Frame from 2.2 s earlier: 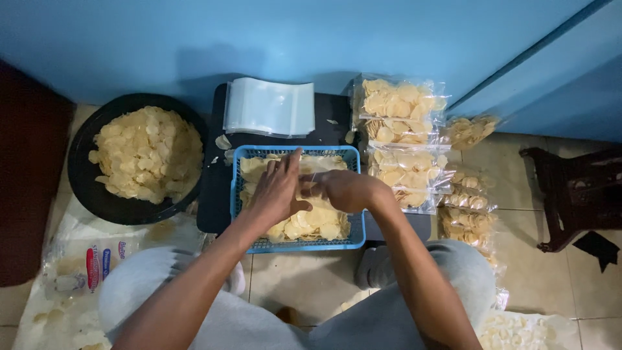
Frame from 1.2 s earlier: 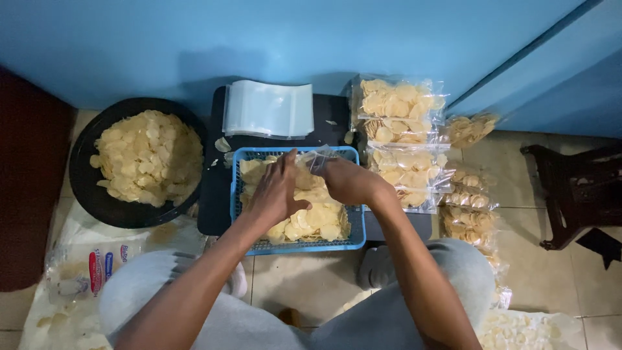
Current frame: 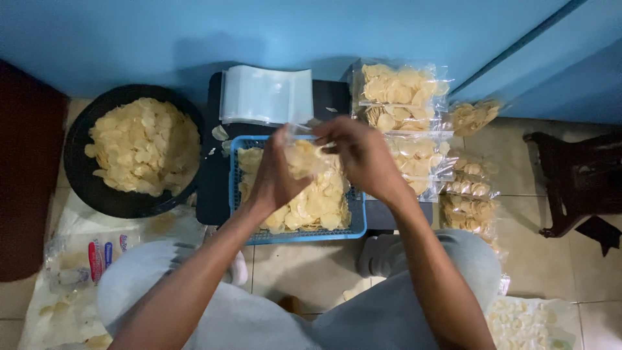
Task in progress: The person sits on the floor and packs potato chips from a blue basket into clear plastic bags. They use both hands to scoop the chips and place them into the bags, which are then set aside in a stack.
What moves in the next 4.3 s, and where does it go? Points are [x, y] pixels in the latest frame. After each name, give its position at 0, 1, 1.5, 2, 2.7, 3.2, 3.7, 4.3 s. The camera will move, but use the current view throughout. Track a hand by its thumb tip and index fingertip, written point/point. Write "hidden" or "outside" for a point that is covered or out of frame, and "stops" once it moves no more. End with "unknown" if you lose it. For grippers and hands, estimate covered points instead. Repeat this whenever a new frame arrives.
clear plastic bag of chips: [305, 156] [293, 144] [295, 145] [298, 146] [315, 156] stops
handful of potato chips: hidden hidden hidden [329, 179] [327, 137] [330, 137] [324, 141] hidden
left hand: [311, 176]/[288, 126] [304, 167]/[267, 115] [306, 167]/[269, 116] [309, 171]/[275, 116] [321, 188]/[303, 124] stops
right hand: [343, 142]/[316, 133] [328, 185]/[328, 165] [341, 187]/[336, 180] [327, 183]/[328, 178] [338, 147]/[337, 134] [336, 151]/[338, 133] [325, 146]/[326, 146] [329, 148]/[323, 144]

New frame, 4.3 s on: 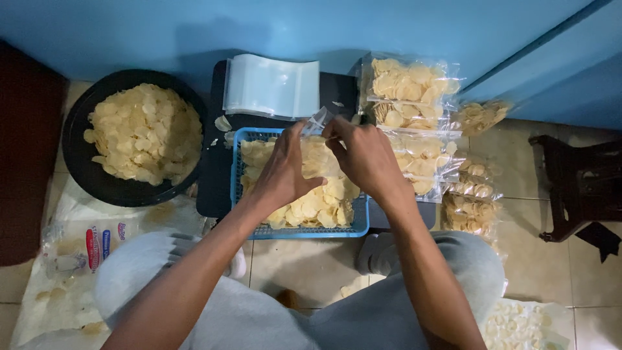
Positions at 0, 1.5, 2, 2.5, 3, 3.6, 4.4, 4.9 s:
handful of potato chips: hidden hidden hidden [336, 187] [360, 121] [330, 148] [322, 150] hidden
left hand: [324, 183]/[307, 119] [321, 184]/[306, 122] [317, 177]/[293, 118] [310, 181]/[291, 126] [315, 187]/[297, 130] [319, 187]/[303, 132] stops
right hand: [335, 145]/[329, 140] [339, 148]/[315, 140] [356, 143]/[352, 138] [336, 194]/[340, 190] [355, 136]/[365, 108] [342, 149]/[339, 149] [333, 148]/[327, 145] [338, 147]/[329, 141]

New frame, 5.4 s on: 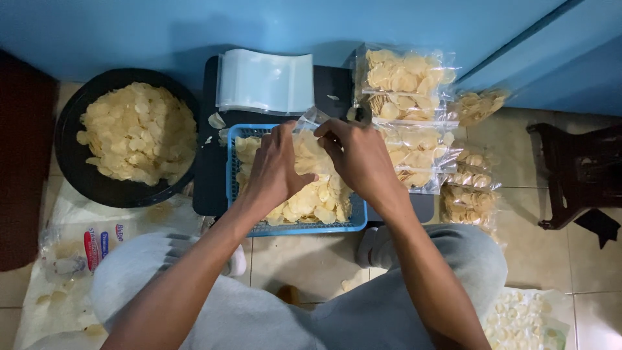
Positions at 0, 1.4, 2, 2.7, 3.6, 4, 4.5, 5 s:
handful of potato chips: hidden hidden hidden hidden [337, 150] [349, 135] [328, 126] [311, 152]
left hand: [315, 179]/[295, 125] [313, 179]/[295, 125] [315, 181]/[293, 123] [314, 176]/[292, 119] [304, 176]/[280, 117] [308, 177]/[282, 118] [314, 179]/[292, 120] [314, 183]/[298, 125]
right hand: [327, 143]/[320, 138] [315, 153]/[310, 150] [313, 142]/[302, 144] [311, 133]/[315, 123] [333, 168]/[337, 164] [361, 131]/[356, 125] [331, 123]/[332, 108] [320, 161]/[313, 147]

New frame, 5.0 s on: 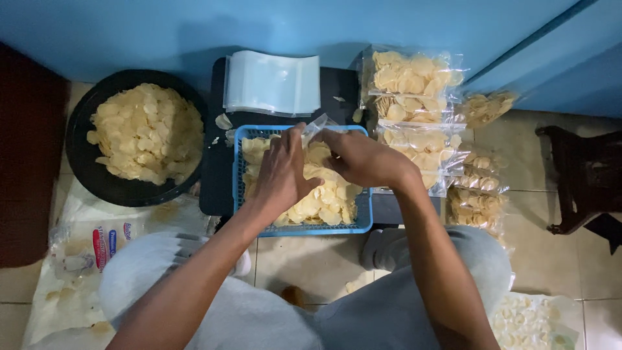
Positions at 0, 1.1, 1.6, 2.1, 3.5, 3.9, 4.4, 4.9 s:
clear plastic bag of chips: [316, 155] [316, 153] [317, 156] [312, 155] [316, 161] [300, 160] [292, 147] [282, 147]
left hand: [319, 184]/[304, 126] [321, 185]/[306, 125] [325, 188]/[307, 124] [312, 188]/[297, 127] [321, 201]/[312, 123] [307, 177]/[294, 98] [305, 178]/[278, 103] [295, 179]/[273, 106]
right hand: [326, 162]/[319, 148] [329, 151]/[330, 156] [326, 155]/[326, 162] [322, 153]/[322, 155] [329, 168]/[329, 168] [306, 138]/[303, 134] [309, 174]/[339, 146] [301, 184]/[327, 148]

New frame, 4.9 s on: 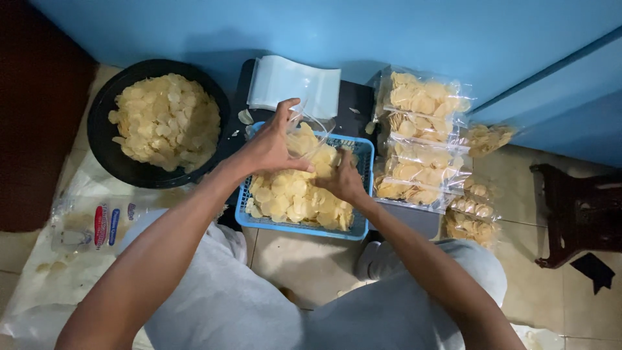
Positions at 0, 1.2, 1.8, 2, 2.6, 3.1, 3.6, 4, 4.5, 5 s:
clear plastic bag of chips: [305, 139] [294, 125] [315, 150] [315, 150] [324, 152] [326, 154] [331, 155] [335, 152] [332, 152] [329, 151]
left hand: [313, 170]/[302, 102] [302, 146]/[284, 91] [323, 178]/[308, 117] [319, 181]/[308, 119] [322, 179]/[316, 120] [323, 187]/[320, 126] [326, 184]/[324, 124] stops
right hand: [311, 182]/[339, 152] [358, 169]/[363, 163] [366, 165]/[369, 168] [358, 172]/[358, 177] [355, 165]/[355, 163] [346, 179]/[351, 176] [352, 145]/[359, 137] [353, 131]/[353, 130] [358, 172]/[360, 177] [361, 168]/[363, 173]

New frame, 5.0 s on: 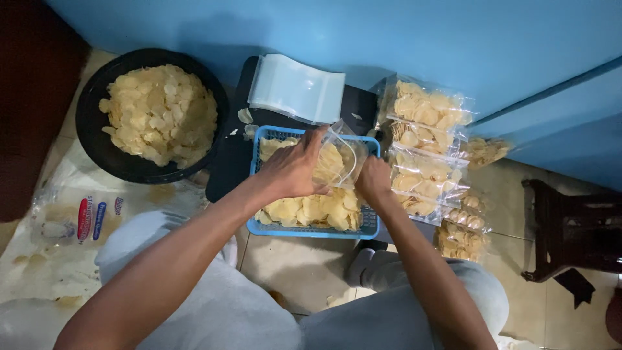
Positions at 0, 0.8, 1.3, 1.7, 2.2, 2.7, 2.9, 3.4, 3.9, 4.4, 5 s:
small bunch of potato chips: hidden hidden hidden hidden hidden hidden hidden [365, 153] [369, 137] [362, 138] [346, 145]
right hand: [361, 176]/[363, 180] [371, 141]/[377, 139] [373, 144]/[373, 141] [364, 147]/[369, 145] [375, 129]/[380, 135] [329, 184]/[341, 183] [339, 177]/[345, 179] [376, 156]/[371, 161] [375, 144]/[387, 157] [372, 145]/[373, 148] [361, 145]/[357, 142]

